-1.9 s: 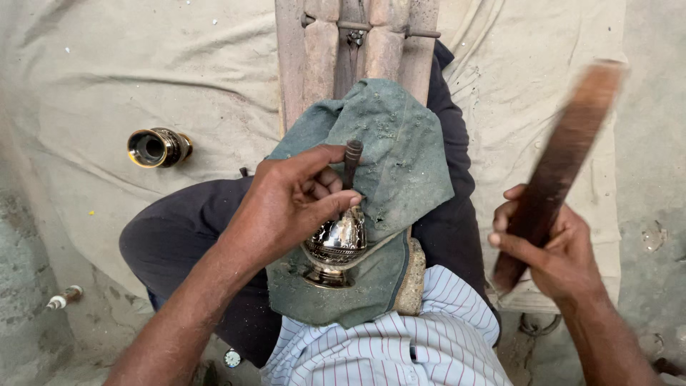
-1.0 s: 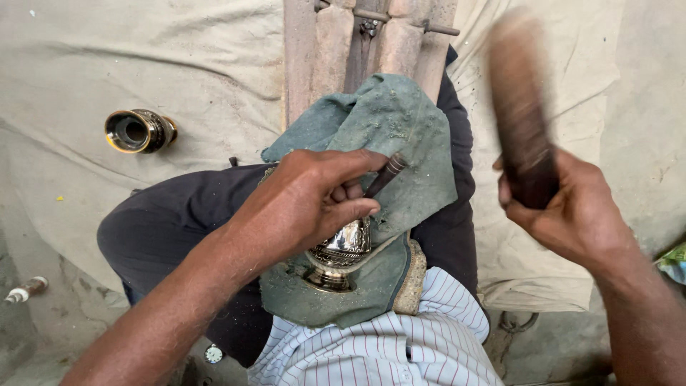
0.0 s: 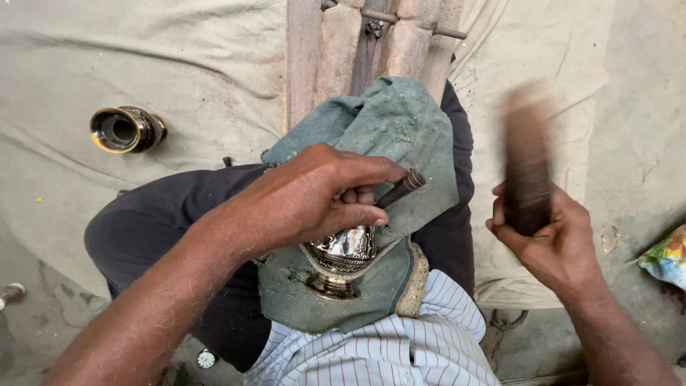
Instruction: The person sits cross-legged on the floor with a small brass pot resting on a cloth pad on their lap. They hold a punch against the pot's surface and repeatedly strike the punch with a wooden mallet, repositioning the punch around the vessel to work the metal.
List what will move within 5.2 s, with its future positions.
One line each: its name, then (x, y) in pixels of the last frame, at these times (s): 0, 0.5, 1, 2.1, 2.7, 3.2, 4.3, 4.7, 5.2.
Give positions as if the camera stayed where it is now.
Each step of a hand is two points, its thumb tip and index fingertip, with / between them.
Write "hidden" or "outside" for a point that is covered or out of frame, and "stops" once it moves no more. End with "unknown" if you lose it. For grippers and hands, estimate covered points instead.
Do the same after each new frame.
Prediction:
wooden mallet stick: (527, 163) (553, 167) (494, 198) (567, 165) (432, 100) (430, 125) (445, 137) (453, 155) (470, 132)
dark metal punch: (397, 192) (401, 198) (402, 204) (370, 171) (331, 177) (336, 176) (351, 181) (354, 187) (361, 185)
left hand: (387, 225)/(409, 175) (384, 230)/(411, 188) (386, 232)/(416, 192) (366, 210)/(369, 156) (342, 202)/(324, 163) (345, 206)/(329, 162) (355, 217)/(350, 168) (359, 218)/(356, 172) (358, 223)/(361, 169)
right hand: (493, 222)/(500, 192) (496, 228)/(504, 212) (506, 223)/(505, 208) (493, 219)/(508, 192) (513, 130)/(496, 101) (523, 140)/(488, 119) (513, 166)/(498, 146) (514, 181)/(504, 167) (513, 190)/(503, 165)

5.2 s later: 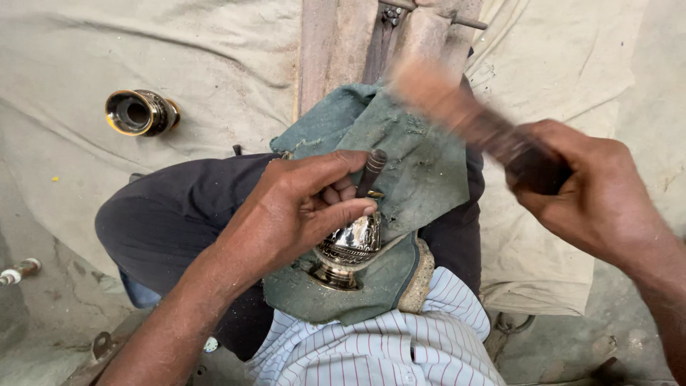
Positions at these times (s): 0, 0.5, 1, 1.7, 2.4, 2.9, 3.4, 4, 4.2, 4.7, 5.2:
wooden mallet stick: (485, 129) (539, 86) (593, 86) (580, 73) (413, 54) (419, 79) (427, 129) (456, 81) (481, 74) (455, 151) (457, 140)
dark metal punch: (370, 177) (372, 178) (367, 164) (328, 172) (324, 174) (332, 176) (337, 177) (344, 178) (346, 177) (352, 183) (347, 183)
left hand: (365, 216)/(370, 161) (366, 215)/(373, 162) (367, 203)/(373, 159) (346, 201)/(339, 173) (344, 200)/(326, 164) (346, 205)/(333, 174) (350, 207)/(336, 169) (352, 213)/(341, 173) (354, 213)/(344, 169) (356, 215)/(349, 173) (351, 216)/(341, 172)
right hand: (526, 190)/(518, 165) (515, 174)/(523, 138) (527, 160)/(539, 123) (528, 133)/(540, 92) (509, 112)/(483, 47) (518, 135)/(483, 92) (528, 153)/(493, 121) (507, 155)/(502, 128) (515, 151)/(522, 129) (538, 185)/(508, 154) (540, 179)/(519, 137)

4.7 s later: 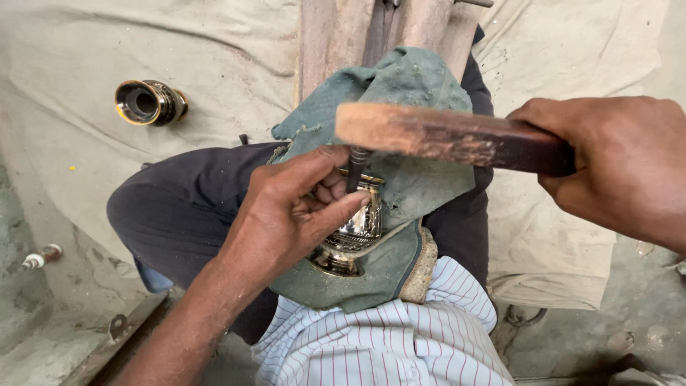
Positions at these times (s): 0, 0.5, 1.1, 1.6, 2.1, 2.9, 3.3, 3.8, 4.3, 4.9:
wooden mallet stick: (463, 138) (465, 127) (426, 110) (391, 85) (431, 132) (436, 71) (442, 82) (545, 53) (524, 41) (492, 45)
dark metal punch: (355, 172) (349, 171) (319, 188) (314, 182) (323, 184) (331, 182) (334, 181) (325, 176) (343, 156) (339, 160)
left hand: (358, 203)/(352, 161) (354, 204)/(343, 159) (342, 200)/(320, 181) (340, 197)/(323, 178) (344, 198)/(325, 180) (350, 203)/(334, 169) (348, 204)/(334, 169) (349, 195)/(336, 157) (353, 194)/(349, 148) (353, 190)/(339, 155)
right hand: (549, 173)/(518, 141) (552, 167)/(530, 123) (547, 126)/(507, 75) (529, 137)/(504, 89) (535, 139)/(490, 98) (546, 149)/(519, 93) (542, 141)/(523, 78) (542, 125)/(556, 53) (515, 129)/(514, 28) (522, 120)/(483, 42)

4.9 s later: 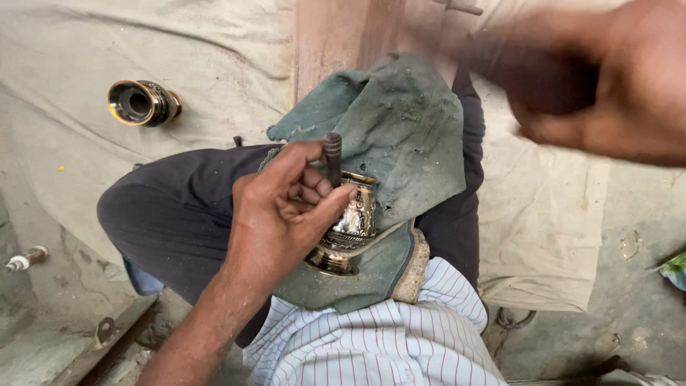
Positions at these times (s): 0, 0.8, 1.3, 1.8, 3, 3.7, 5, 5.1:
wooden mallet stick: (482, 51) (506, 79) (498, 49) (460, 102) (573, 186) (550, 204) (562, 246) (671, 241)
dark metal punch: (333, 162) (356, 174) (331, 175) (316, 190) (413, 165) (427, 184) (437, 203) (438, 202)
left hand: (347, 192)/(333, 156) (359, 211)/(353, 163) (347, 202)/(334, 174) (341, 201)/(326, 184) (395, 203)/(417, 158) (407, 217)/(436, 174) (401, 228)/(447, 193) (406, 229)/(448, 192)
right hand: (511, 124)/(473, 49) (538, 160)/(538, 101) (526, 134)/(525, 54) (568, 142)/(544, 96) (516, 256)/(542, 221) (542, 266)/(573, 259) (548, 294)/(585, 290) (564, 277)/(583, 271)

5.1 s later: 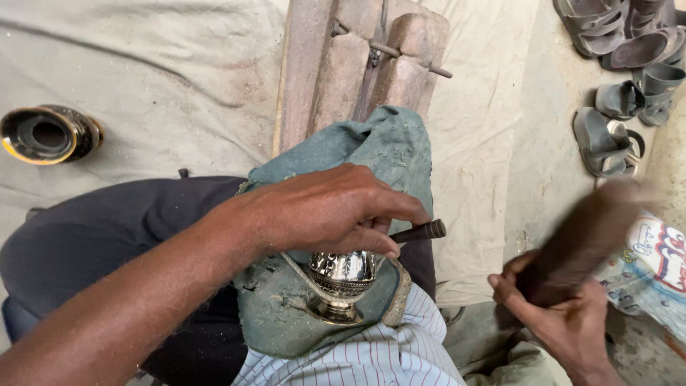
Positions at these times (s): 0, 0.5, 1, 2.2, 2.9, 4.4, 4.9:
wooden mallet stick: (570, 247) (559, 258) (493, 266) (482, 250) (437, 141) (407, 177) (406, 165)
dark metal punch: (415, 233) (416, 237) (415, 241) (391, 211) (335, 207) (339, 213) (341, 214)
left hand: (390, 260)/(421, 222) (391, 263)/(425, 229) (390, 265)/(424, 231) (388, 245)/(409, 191) (348, 242)/(334, 197) stops
right hand: (504, 281)/(515, 275) (496, 291)/(510, 291) (490, 305)/(510, 291) (440, 281)/(446, 273) (498, 180)/(493, 148) (477, 204)/(461, 187) (474, 195)/(461, 173)

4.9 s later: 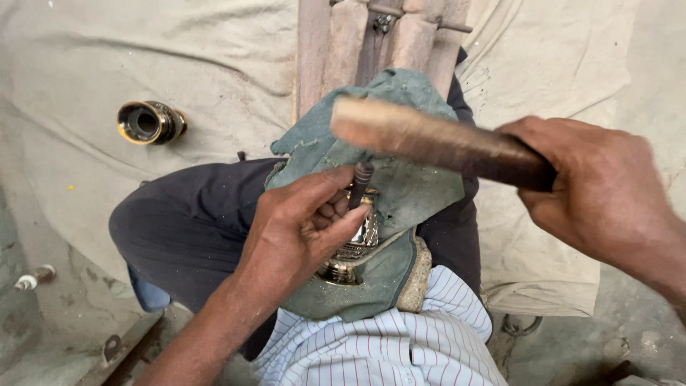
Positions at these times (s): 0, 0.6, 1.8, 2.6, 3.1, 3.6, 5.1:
wooden mallet stick: (450, 145) (466, 164) (461, 52) (454, 67) (440, 116) (443, 139) (453, 122)
dark metal punch: (359, 188) (362, 194) (327, 177) (340, 175) (344, 176) (347, 176) (359, 180)
left hand: (361, 216)/(354, 172) (364, 218)/(358, 180) (349, 204)/(329, 188) (353, 204)/(341, 162) (354, 202)/(344, 164) (355, 203)/(343, 167) (365, 213)/(358, 174)
right hand: (534, 177)/(516, 151) (550, 194)/(533, 174) (522, 112)/(521, 67) (507, 136)/(505, 91) (535, 173)/(508, 133) (548, 172)/(518, 142) (520, 167)/(505, 138)

